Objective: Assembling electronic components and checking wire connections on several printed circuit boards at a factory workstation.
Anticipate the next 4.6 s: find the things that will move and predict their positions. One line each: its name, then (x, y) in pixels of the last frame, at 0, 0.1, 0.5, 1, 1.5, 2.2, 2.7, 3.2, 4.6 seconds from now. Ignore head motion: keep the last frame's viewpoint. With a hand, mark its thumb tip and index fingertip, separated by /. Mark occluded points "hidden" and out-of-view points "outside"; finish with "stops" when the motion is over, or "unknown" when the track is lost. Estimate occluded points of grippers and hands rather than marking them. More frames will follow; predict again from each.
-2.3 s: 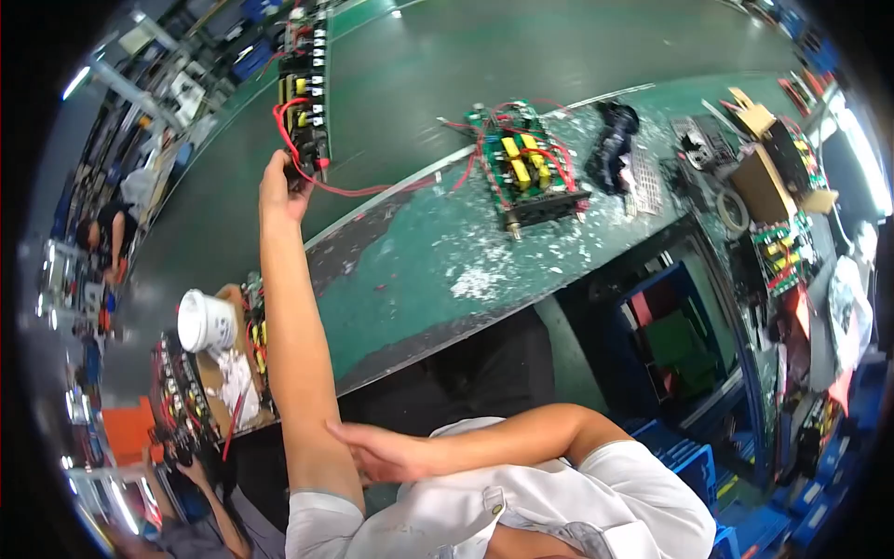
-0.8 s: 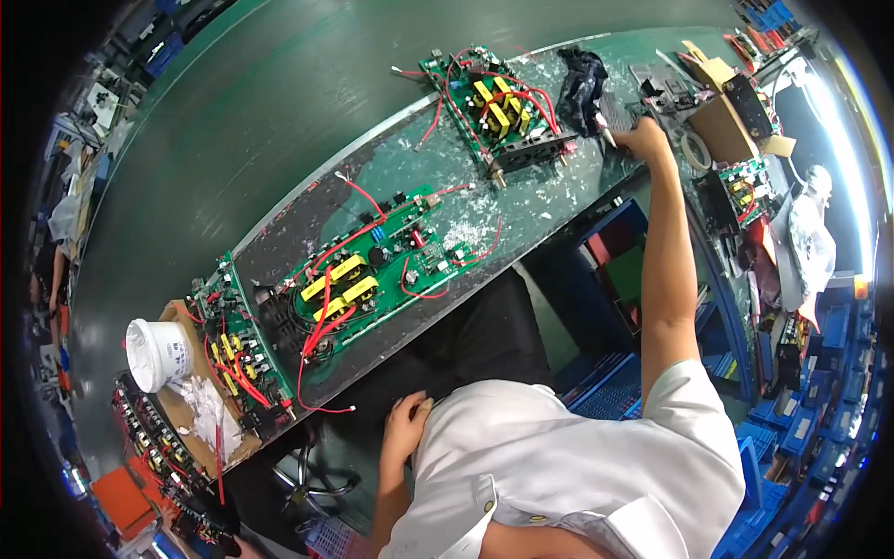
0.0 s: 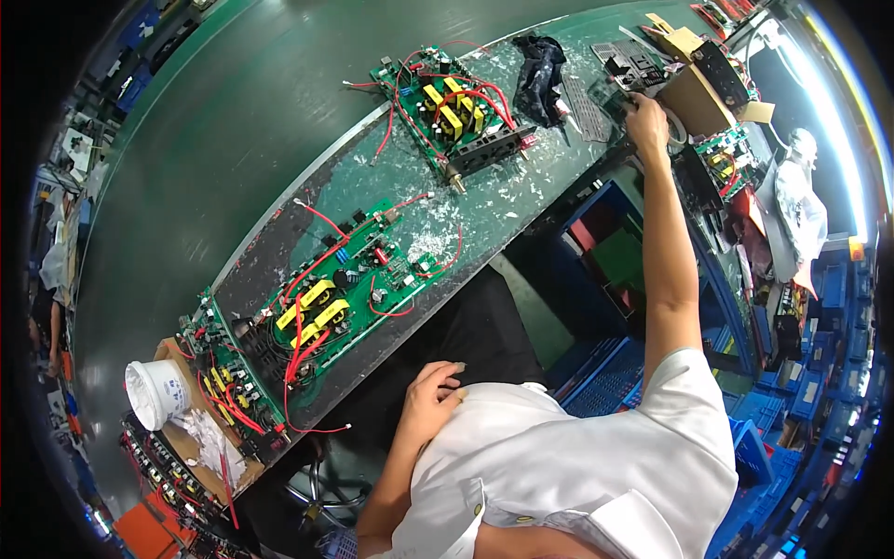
black vented end panel: (631, 70) (631, 70) (434, 187) (369, 288) (451, 206) (440, 186) (421, 202) (393, 196) (396, 195)
left hand: (459, 392)/(457, 367) (473, 386)/(473, 358) (395, 311)/(362, 259) (324, 305)/(314, 280) (508, 447)/(528, 411) (346, 225)/(352, 202) (266, 232)/(262, 211) (243, 252)/(242, 263) (364, 220)/(366, 201)
right hand: (628, 104)/(637, 91) (649, 97)/(652, 89) (481, 187)/(467, 174) (406, 272)/(384, 263) (488, 199)/(434, 185) (445, 184)/(424, 176) (435, 198)/(404, 183) (398, 193)/(375, 185) (384, 220)/(387, 181)

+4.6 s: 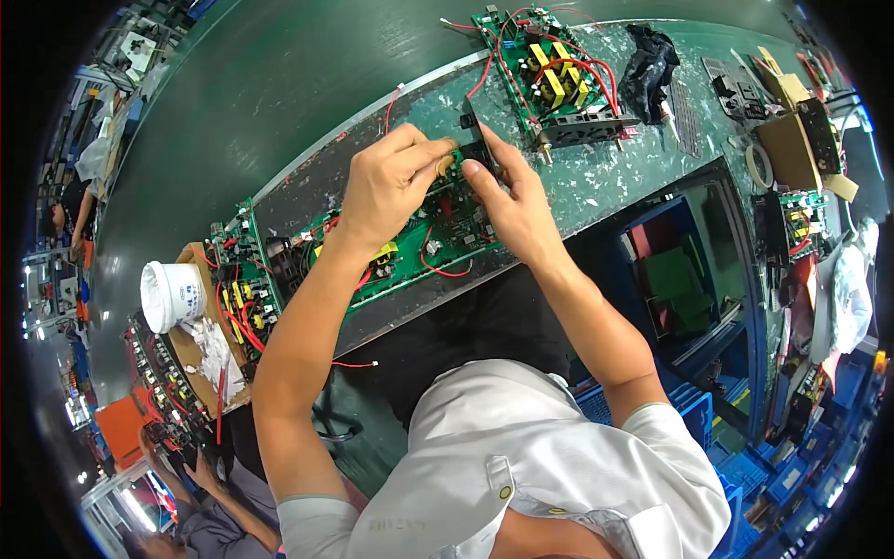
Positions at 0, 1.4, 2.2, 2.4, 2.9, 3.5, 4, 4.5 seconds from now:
left hand: (442, 164)/(449, 144) (337, 206)/(334, 198) (384, 152)/(391, 136) (432, 133)/(440, 116) (430, 141)/(432, 129) (388, 123)/(395, 108) (453, 190)/(455, 174) (448, 190)/(455, 172)
right hand: (463, 169)/(474, 130) (470, 157)/(476, 129) (468, 161)/(476, 130) (467, 159)/(473, 132) (470, 158)/(469, 132) (479, 157)/(479, 139) (473, 155)/(471, 137) (469, 156)/(464, 141)

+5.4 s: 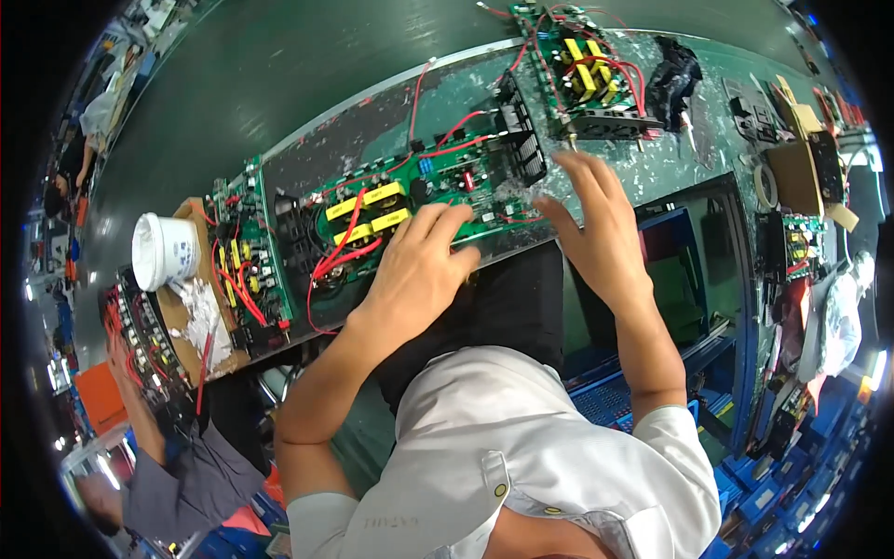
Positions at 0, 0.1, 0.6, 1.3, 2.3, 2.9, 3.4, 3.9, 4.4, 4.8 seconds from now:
black vented end panel: (520, 129) (520, 129) (520, 129) (517, 113) (515, 150) (513, 150) (511, 152) (510, 155) (516, 131) (509, 154)
left hand: (468, 271)/(468, 251) (473, 259)/(468, 250) (509, 216)/(508, 197) (469, 173)/(470, 161) (479, 142)/(476, 133) (480, 141)/(475, 131) (474, 141)/(475, 129) (475, 144)/(478, 121) (480, 159)/(483, 144) (475, 140)/(478, 128)
right hand: (544, 201)/(558, 153) (565, 227)/(567, 195) (523, 193)/(515, 194) (505, 122)/(528, 78) (521, 180)/(518, 128) (519, 179)/(517, 129) (515, 179)/(516, 129) (514, 182)/(513, 128) (498, 161)/(501, 146) (511, 173)/(511, 128)

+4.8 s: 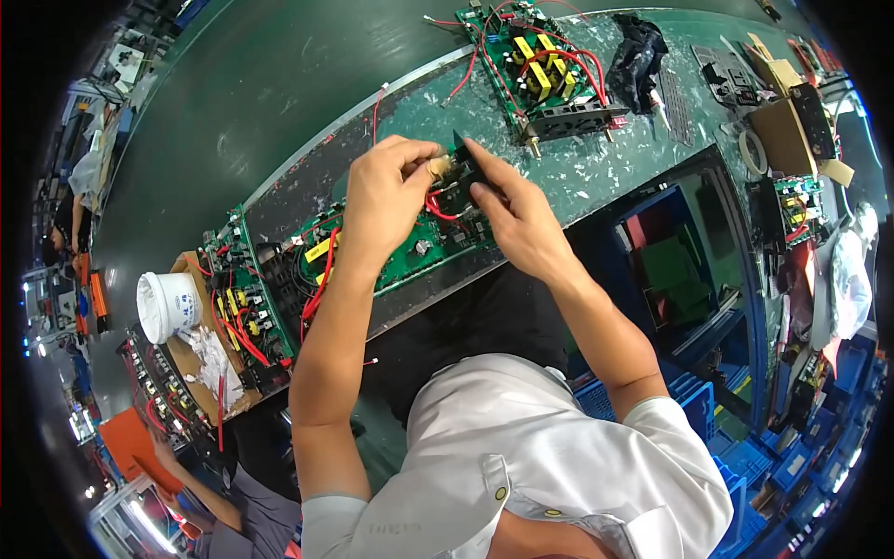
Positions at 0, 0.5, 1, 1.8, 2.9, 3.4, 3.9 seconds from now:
black vented end panel: (469, 170) (466, 174) (467, 183) hidden (484, 157) stops
left hand: (433, 164)/(435, 150) (431, 168)/(432, 155) (435, 168)/(436, 158) (342, 356)/(287, 332) (471, 318)/(458, 278) (427, 283)/(424, 255) (434, 285)/(430, 264)
right hand: (474, 190)/(467, 144) (472, 190)/(466, 139) (470, 196)/(460, 143) (401, 161)/(362, 146) (499, 272)/(493, 266) (449, 251)/(450, 240) (457, 277)/(454, 269)

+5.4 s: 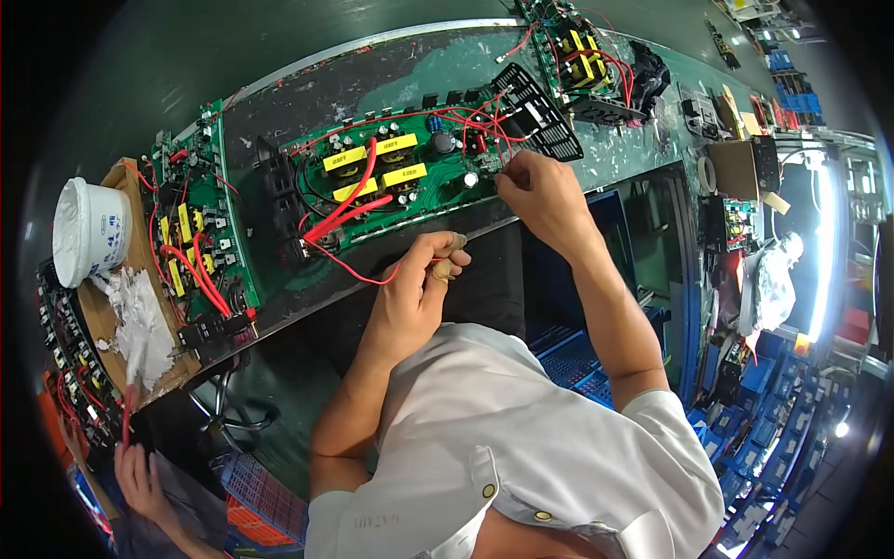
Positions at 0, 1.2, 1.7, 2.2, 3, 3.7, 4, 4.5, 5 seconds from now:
glue tube wrapped in black cloth: (648, 80) (648, 80) (648, 80) (648, 80) (648, 80) (661, 113) (703, 106) (613, 145) (638, 169)
left hand: (446, 267)/(456, 243) (470, 236)/(442, 202) (477, 243)/(457, 210) (422, 260)/(418, 241) (439, 299)/(435, 290) (509, 257)/(512, 237) (573, 218)/(570, 174) (586, 176)/(575, 157) (533, 200)/(529, 157)
right hand: (501, 178)/(511, 177) (479, 221)/(466, 227) (490, 225)/(484, 227) (500, 176)/(503, 174) (668, 87)/(671, 88) (655, 118)/(649, 124) (689, 115)/(677, 114) (623, 160)/(581, 164) (614, 180)/(597, 174)

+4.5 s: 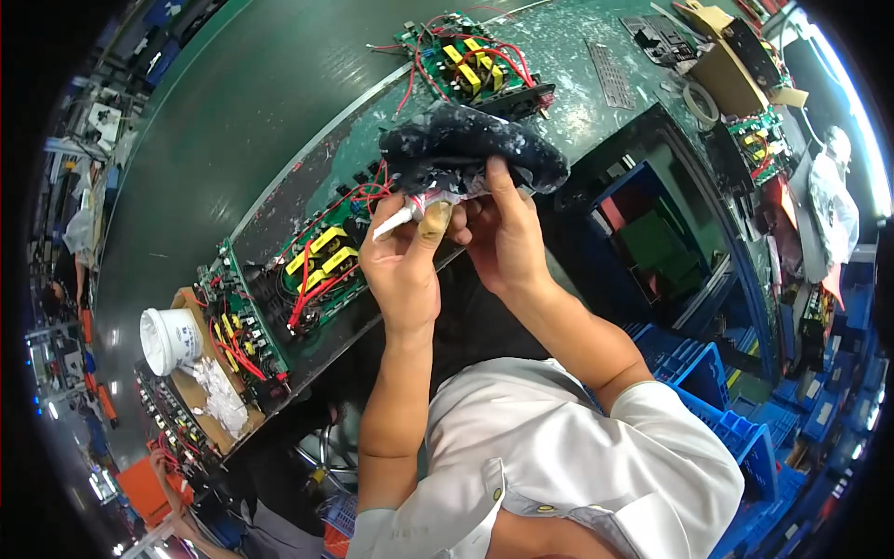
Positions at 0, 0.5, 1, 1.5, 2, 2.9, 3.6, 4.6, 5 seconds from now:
glue tube wrapped in black cloth: (468, 157) (527, 158) (502, 203) (493, 210) (491, 212) outside (480, 41) stops
flat gray perforated plate: (610, 74) (610, 74) (610, 74) (610, 74) (610, 74) hidden hidden (628, 84) outside
left hand: (439, 208)/(431, 193) (427, 244)/(402, 211) (389, 227)/(384, 214) (392, 225)/(384, 213) (391, 225)/(385, 214) (355, 355)/(339, 337) (418, 373)/(413, 352) (292, 322)/(277, 311) (378, 278)/(344, 243)
right hand: (500, 160)/(463, 187) (526, 177)/(507, 180) (475, 224)/(474, 215) (479, 226)/(476, 221) (481, 225)/(477, 219) (619, 10)/(625, 23) (478, 65)/(479, 53) (620, 75)/(628, 79) outside

